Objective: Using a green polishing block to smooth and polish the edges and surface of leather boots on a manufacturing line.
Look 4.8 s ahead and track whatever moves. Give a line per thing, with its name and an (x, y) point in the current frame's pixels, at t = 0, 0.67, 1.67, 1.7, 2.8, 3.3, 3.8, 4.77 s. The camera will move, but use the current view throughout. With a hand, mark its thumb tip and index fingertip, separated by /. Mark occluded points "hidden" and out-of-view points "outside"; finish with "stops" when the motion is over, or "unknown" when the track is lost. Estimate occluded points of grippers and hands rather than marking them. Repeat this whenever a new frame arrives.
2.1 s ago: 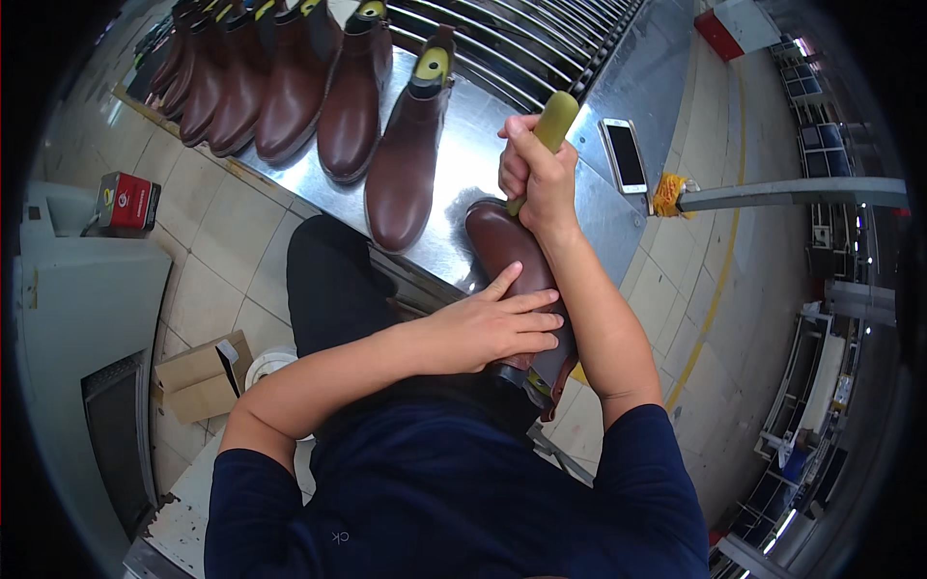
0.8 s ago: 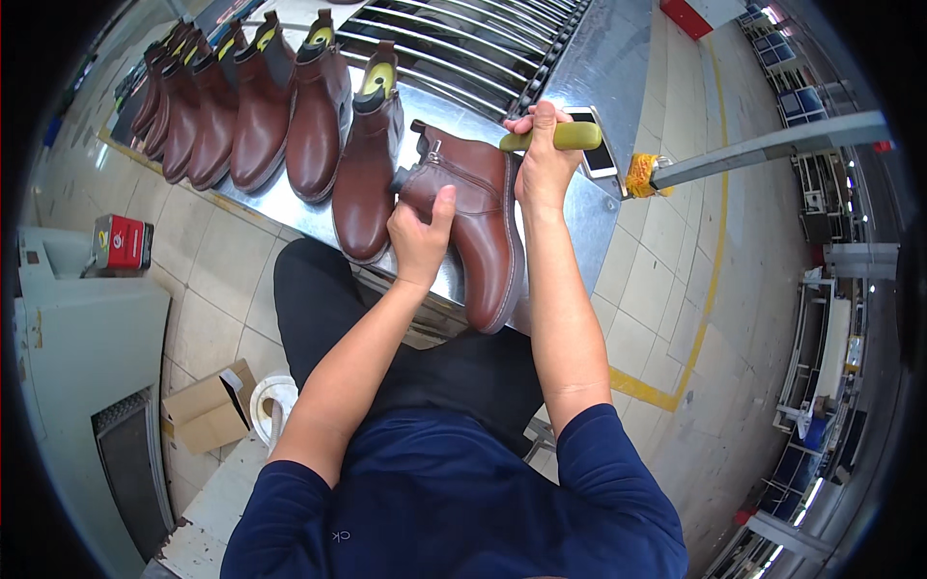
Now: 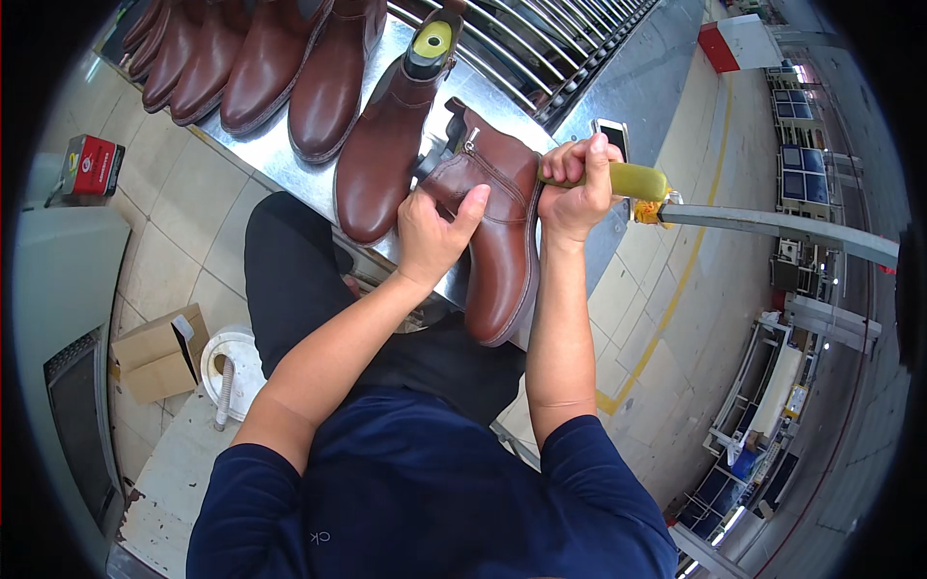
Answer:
green polishing block: (608, 178) (616, 168) (605, 151) (604, 156) (591, 319) (504, 310) (556, 154) (559, 156)
brown leather ankle boot: (490, 210) (494, 209) (495, 215) (493, 218) (539, 232) (486, 222) (272, 350) outside
left hand: (484, 192)/(469, 182) (491, 197)/(470, 184) (488, 197)/(473, 183) (487, 196)/(472, 182) (545, 265)/(575, 233) (485, 287)/(457, 212) (227, 398)/(182, 344) unknown
right hand: (599, 140)/(588, 157) (647, 139)/(610, 147) (589, 121)/(586, 138) (587, 124)/(584, 142) (609, 297)/(604, 281) (503, 288)/(491, 267) (556, 141)/(542, 132) (561, 131)/(551, 124)

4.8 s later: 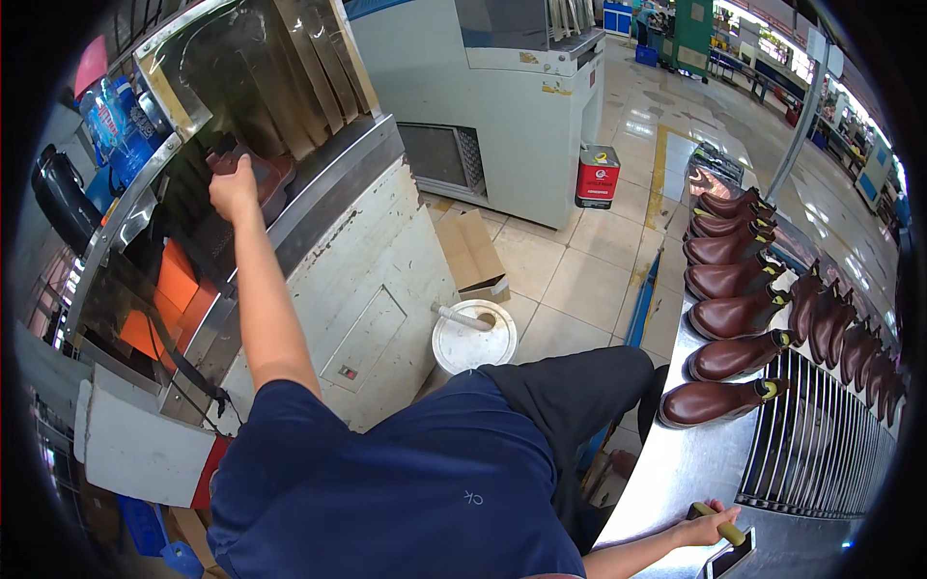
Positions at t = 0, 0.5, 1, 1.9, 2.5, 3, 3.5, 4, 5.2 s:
green polishing block: (718, 524) (716, 529) (709, 535) (706, 534) (701, 529) (698, 530) (697, 529) (710, 532) (729, 550)
brown leather ankle boot: (804, 304) (804, 304) (804, 304) (804, 304) (804, 304) (787, 302) (802, 305) (841, 422) (677, 490)
left hand: (252, 153)/(235, 166) (306, 130)/(302, 136) (301, 115)/(283, 127) (458, 125)/(433, 117) (842, 329)/(836, 307) (804, 319)/(784, 281) (816, 307)/(804, 304) (857, 397)/(861, 396) (699, 478)/(695, 470)
right hand: (739, 508)/(735, 508) (722, 522)/(725, 518) (730, 523)/(723, 519) (723, 520)/(720, 519) (713, 513)/(715, 513) (705, 508)/(712, 513) (709, 501)/(714, 507) (727, 518)/(723, 517) (751, 555)/(751, 543)

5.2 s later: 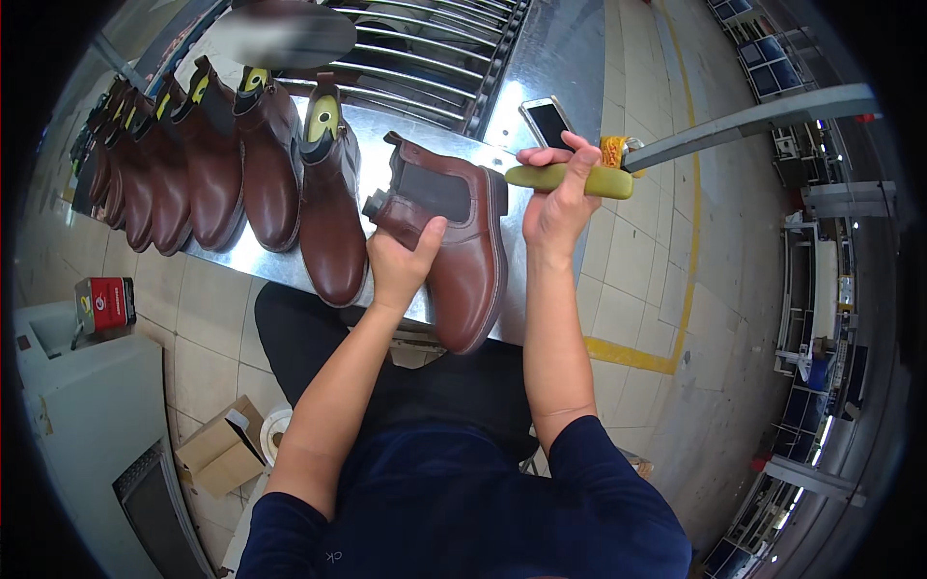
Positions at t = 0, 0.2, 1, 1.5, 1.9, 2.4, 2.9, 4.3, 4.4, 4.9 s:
green polishing block: (571, 179) (546, 164) (558, 231) (513, 396) (545, 400) (507, 305) (470, 277) (483, 342) (526, 314) (514, 169)
brown leather ankle boot: (452, 239) (454, 242) (460, 245) (448, 239) (402, 287) (357, 361) (347, 366) (378, 284) (384, 278) (390, 284)
left hand: (442, 222)/(426, 217) (445, 229)/(427, 220) (449, 221)/(433, 216) (440, 216)/(430, 213) (391, 323)/(374, 289) (368, 397)/(345, 355) (367, 389)/(345, 348) (379, 340)/(369, 314) (369, 332)/(362, 305) (360, 336)/(349, 310)
right hand: (596, 151)/(566, 137) (568, 132)/(536, 128) (562, 199)/(538, 209) (462, 365)/(468, 365) (502, 386)/(499, 372) (487, 281)/(464, 285) (464, 251)/(446, 271) (459, 339)/(454, 314) (497, 298)/(492, 280) (514, 140)/(494, 133)

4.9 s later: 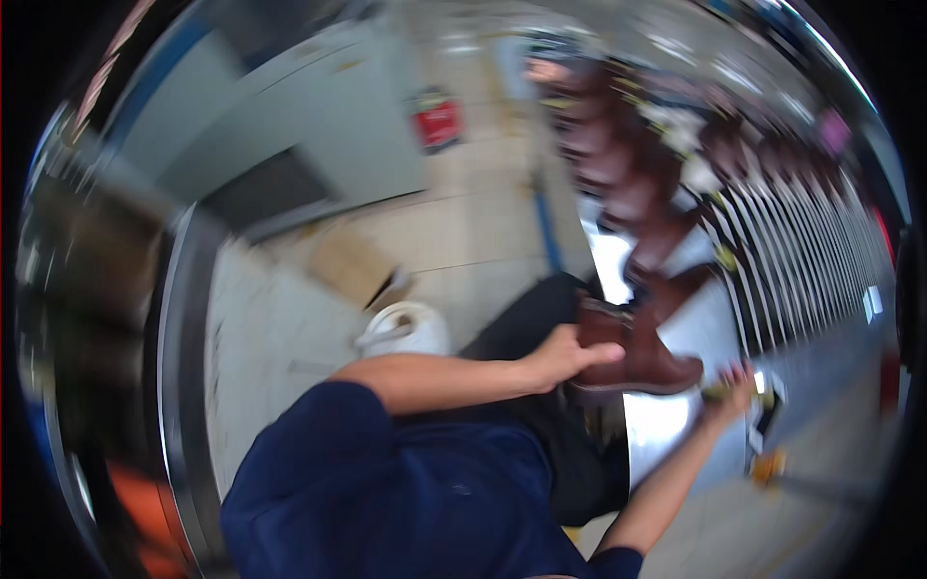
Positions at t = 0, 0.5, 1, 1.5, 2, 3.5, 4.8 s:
green polishing block: (729, 391) (728, 368) (726, 367) (733, 373) (732, 372) (719, 381) (753, 352)
brown leather ankle boot: (632, 355) (178, 289) (94, 326) (95, 326) (115, 346) hidden hidden
brown leather ankle boot: (675, 289) (675, 289) (675, 289) (675, 289) (675, 289) (675, 289) (669, 339)
left hand: (609, 348)/(608, 334) (159, 335)/(153, 323) (106, 329)/(89, 361) (105, 328)/(82, 355) (100, 376)/(92, 395) (659, 276)/(661, 234) (671, 324)/(669, 321)
right hand: (747, 372)/(740, 360) (743, 346)/(734, 342) (739, 345)/(731, 340) (741, 350)/(737, 344) (741, 348)/(733, 350) (727, 359)/(725, 355) (765, 332)/(754, 329)

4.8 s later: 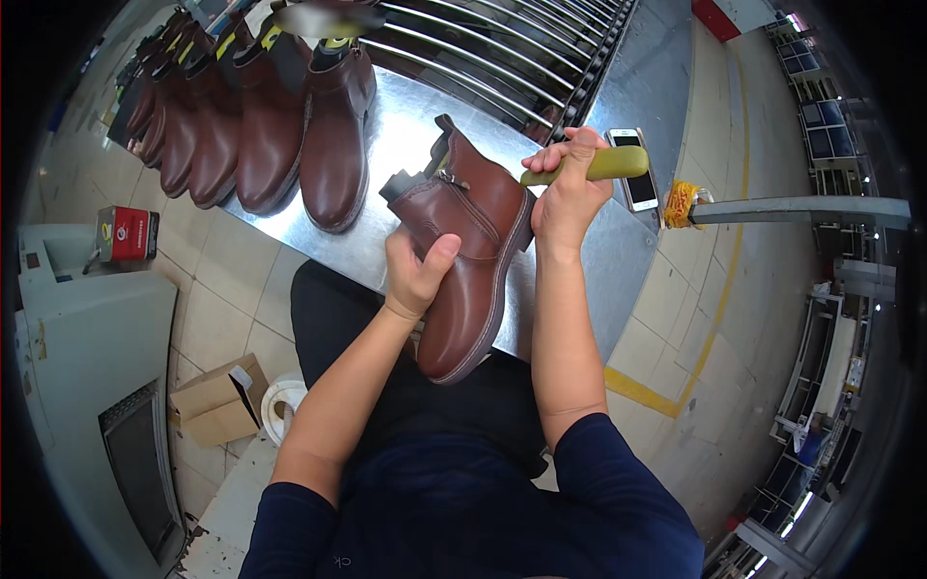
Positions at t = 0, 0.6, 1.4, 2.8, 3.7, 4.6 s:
green polishing block: (588, 166) (586, 226) (587, 349) (466, 224) (628, 331) (590, 263)
brown leather ankle boot: (466, 249) (464, 256) (462, 275) (387, 347) (489, 294) (476, 308)
left hand: (452, 239)/(449, 218) (445, 233)/(448, 218) (446, 264)/(442, 248) (386, 384)/(378, 341) (455, 335)/(503, 320) (454, 351)/(491, 329)
right hand: (589, 135)/(568, 133) (592, 186)/(561, 203) (581, 329)/(560, 298) (456, 197)/(445, 224) (633, 303)/(629, 303) (582, 229)/(571, 227)

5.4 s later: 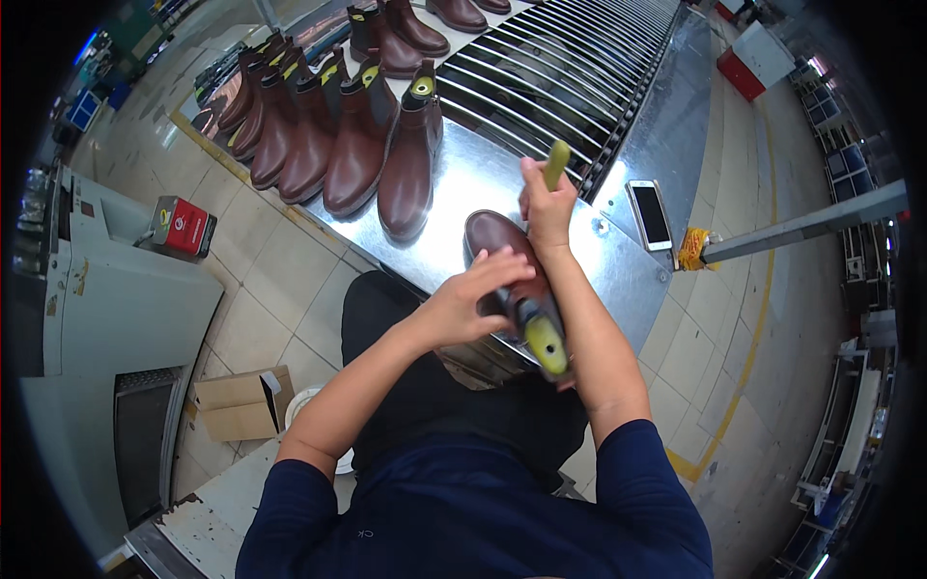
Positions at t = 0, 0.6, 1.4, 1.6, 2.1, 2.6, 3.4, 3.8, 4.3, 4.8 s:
green polishing block: (552, 174) (574, 178) (562, 186) (558, 182) (563, 175) (565, 168) (610, 248) (660, 301) (662, 311) (657, 283)
brown leather ankle boot: (514, 282) (529, 281) (529, 281) (529, 281) (529, 281) (529, 281) (508, 296) (532, 323) (529, 322) (531, 338)
brown leather ankle boot: (388, 48) (388, 48) (388, 48) (374, 36) (477, 35) (474, 203) (456, 212) stops
left hand: (501, 335)/(533, 286) (395, 39)/(397, 34) (406, 61)/(351, 66) (403, 60)/(349, 69) (498, 82)/(457, 69) (450, 264)/(424, 202) (479, 349)/(465, 284) (488, 364)/(501, 292) (490, 364)/(496, 293) (513, 404)/(490, 325)
right hand: (523, 160)/(525, 172) (554, 163)/(552, 170) (539, 176)/(539, 180) (536, 173)/(537, 177) (540, 164)/(540, 170) (547, 151)/(546, 156) (599, 225)/(594, 227) (667, 275)/(655, 270) (666, 286)/(654, 290) (669, 259)/(649, 266)

